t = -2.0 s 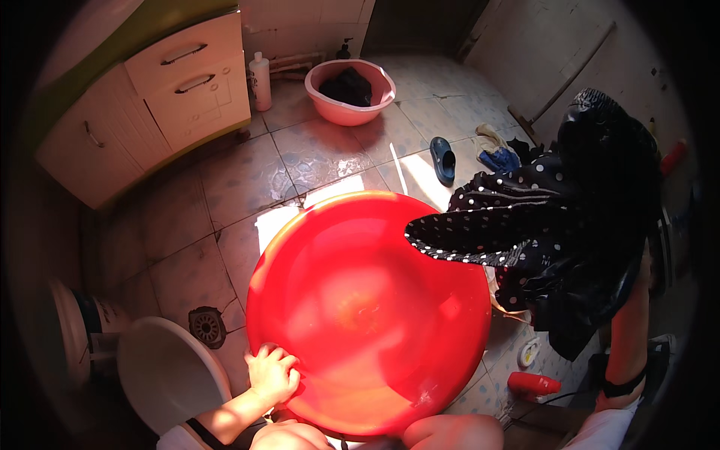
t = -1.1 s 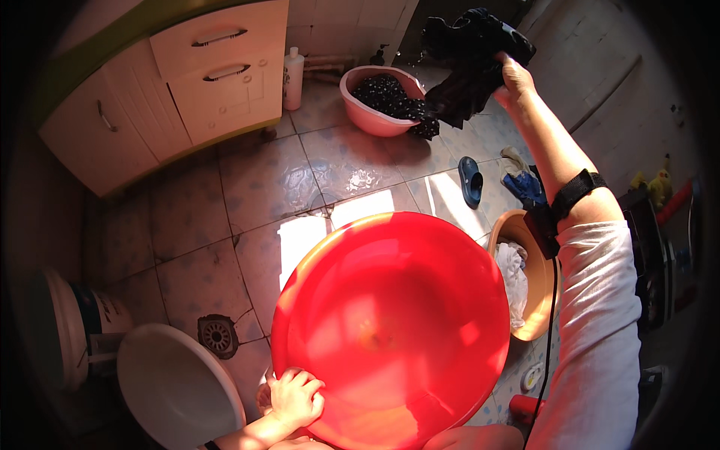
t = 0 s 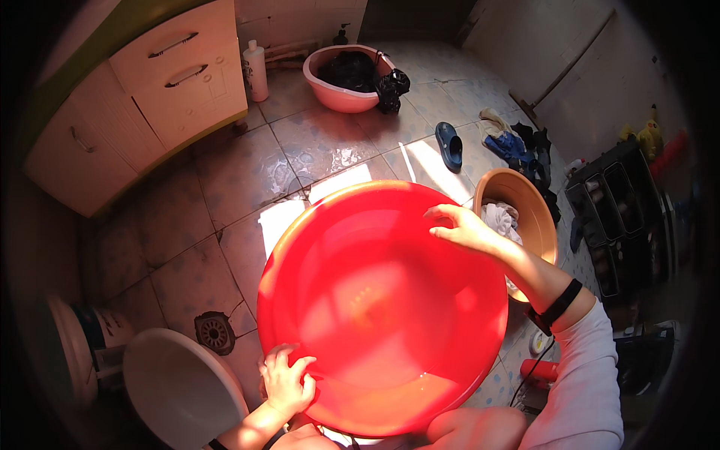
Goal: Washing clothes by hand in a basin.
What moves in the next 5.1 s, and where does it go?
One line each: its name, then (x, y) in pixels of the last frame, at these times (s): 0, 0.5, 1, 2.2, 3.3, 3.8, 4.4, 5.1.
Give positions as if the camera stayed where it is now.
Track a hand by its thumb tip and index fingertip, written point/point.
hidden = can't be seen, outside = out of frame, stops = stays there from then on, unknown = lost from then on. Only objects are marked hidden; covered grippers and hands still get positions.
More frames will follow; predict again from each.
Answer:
large red plastic basin: (380, 307) (391, 308) (396, 288) (404, 227) (394, 218) stops
left hand: (306, 375)/(311, 360) (283, 361)/(258, 337) (265, 324)/(244, 300) (246, 281)/(234, 280) (448, 359)/(417, 362) (576, 233)/(554, 232) (611, 255)/(604, 261) (601, 165)/(591, 170)
right hand: (434, 230)/(428, 214) (474, 354)/(482, 344) (472, 316)/(477, 313) (469, 258)/(475, 263) (637, 346)/(632, 344) (632, 379)/(627, 380) (653, 282)/(649, 282) (640, 174)/(635, 174)

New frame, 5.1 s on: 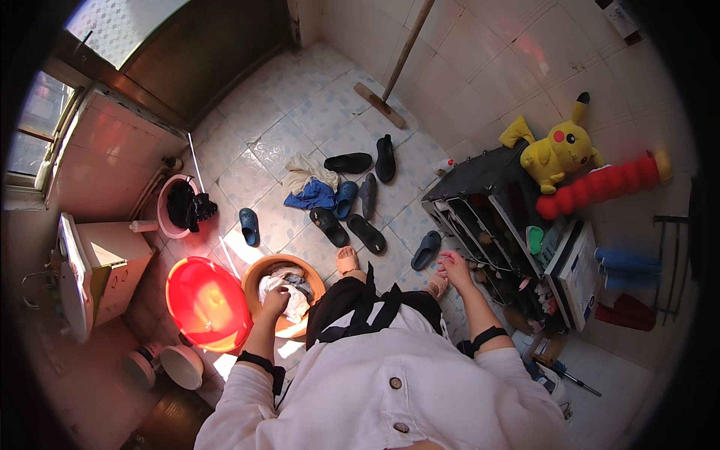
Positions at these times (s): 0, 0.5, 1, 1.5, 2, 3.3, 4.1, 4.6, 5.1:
metal door with patterned glass: (169, 45) (169, 45) (169, 45) (169, 45) (169, 45) (169, 45) (169, 45) (169, 45) (155, 29)
left hand: (286, 292)/(286, 290) (299, 333)/(299, 333) (338, 289)/(334, 290) (354, 312)/(356, 315) (260, 291)/(261, 292) (255, 321)/(261, 322) (268, 327)/(270, 325) (231, 296)/(233, 297) (269, 310)/(272, 311)
right hand: (443, 258)/(440, 252) (435, 232)/(431, 230) (419, 145)/(414, 143) (416, 146)/(411, 145) (396, 175)/(393, 173) (385, 169)/(384, 167) (212, 150)/(210, 152) (89, 49)/(81, 41) (98, 40)/(93, 33)

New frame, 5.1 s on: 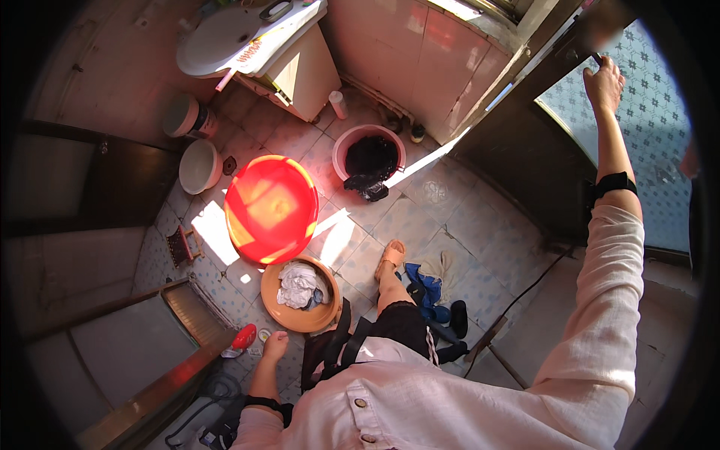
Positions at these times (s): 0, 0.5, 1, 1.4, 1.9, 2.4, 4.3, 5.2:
metal door with patterned glass: (585, 152) (586, 237) (584, 316) (579, 340) (566, 340) (429, 301) stops
orange basin with light clothes: (300, 292) (300, 292) (300, 292) (300, 292) (300, 292) (300, 292) (310, 296) (333, 319)
left hand: (288, 337)/(287, 334) (275, 358)/(276, 353) (272, 357)/(274, 353) (273, 375)/(276, 372) (269, 367)/(270, 363) (236, 367)/(238, 364) (211, 331)/(213, 328) (222, 308)/(225, 308)
right hand: (591, 67)/(602, 54) (602, 266)/(624, 265) (577, 405)/(588, 399) (564, 433)/(573, 431) (542, 434)/(554, 434) (428, 401)/(430, 394) (286, 270)/(291, 260) (280, 314)/(281, 309)

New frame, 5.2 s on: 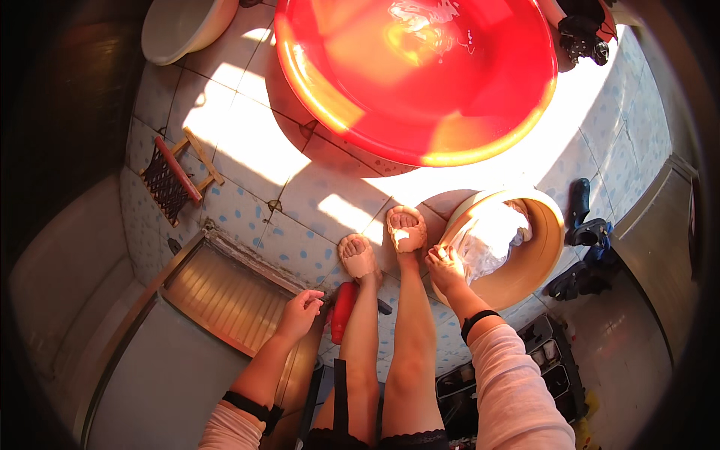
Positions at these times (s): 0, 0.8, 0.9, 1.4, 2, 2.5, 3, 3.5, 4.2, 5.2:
large red plastic basin: (416, 62) (405, 60) (408, 66) (409, 145) (416, 175) (425, 178) (425, 172) (372, 156) (162, 170) (289, 141)
orange basin with light clothes: (497, 250) (516, 268) stops
left hand: (318, 299)/(322, 294) (359, 218)/(348, 204) (360, 189)/(337, 175) (356, 236)/(339, 226) (345, 248)/(328, 242) (339, 238)/(321, 238) (298, 172)/(278, 157) (264, 128)/(258, 122) (59, 135)/(63, 116) (155, 125)/(158, 105)
right hand: (433, 266)/(429, 255) (472, 151)/(470, 150) (471, 170)/(468, 168) (477, 250)/(473, 247) (456, 283)/(456, 272) (453, 287)/(452, 279) (467, 284)/(469, 276) (467, 261)/(472, 258) (238, 263)/(246, 267) (375, 258)/(385, 264)

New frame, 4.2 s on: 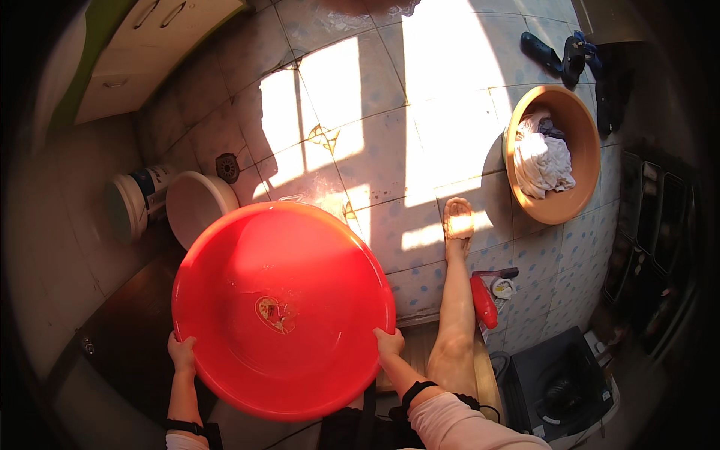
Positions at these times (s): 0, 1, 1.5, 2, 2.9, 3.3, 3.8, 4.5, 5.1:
large red plastic basin: (283, 309) (323, 234) (302, 288) (312, 207) (175, 255) (173, 210) (132, 339) (187, 356) (125, 219)
left hand: (194, 334)/(187, 323) (257, 287)/(248, 276) (209, 310)/(204, 299) (243, 228)/(244, 221) (243, 237)/(252, 232) (219, 203)/(223, 197) (299, 272)/(305, 266) (305, 269)/(310, 267) (287, 303)/(293, 297)
right hand: (378, 326)/(386, 325) (453, 247)/(463, 245) (406, 292)/(414, 291) (462, 186)/(460, 184) (459, 130)/(453, 131) (406, 25)/(398, 33) (493, 156)/(491, 156) (525, 231)/(522, 229) (443, 200)/(448, 200)

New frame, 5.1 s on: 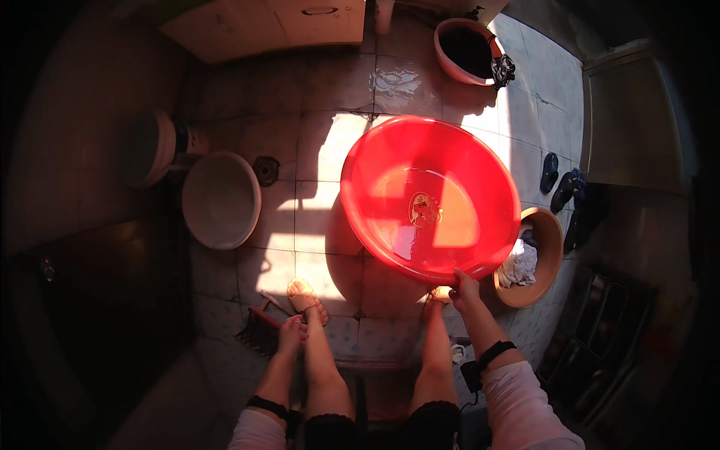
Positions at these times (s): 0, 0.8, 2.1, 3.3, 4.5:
large red plastic basin: (430, 200) (415, 193) stops
left hand: (298, 316)/(302, 313) (248, 350)/(249, 345) (179, 345)/(183, 341) (149, 279)/(154, 278) (294, 318)/(283, 299)
right hand: (458, 267)/(459, 269) (473, 336)/(474, 329) (418, 280)/(420, 266) (387, 396)/(395, 383) (559, 266)/(557, 259)

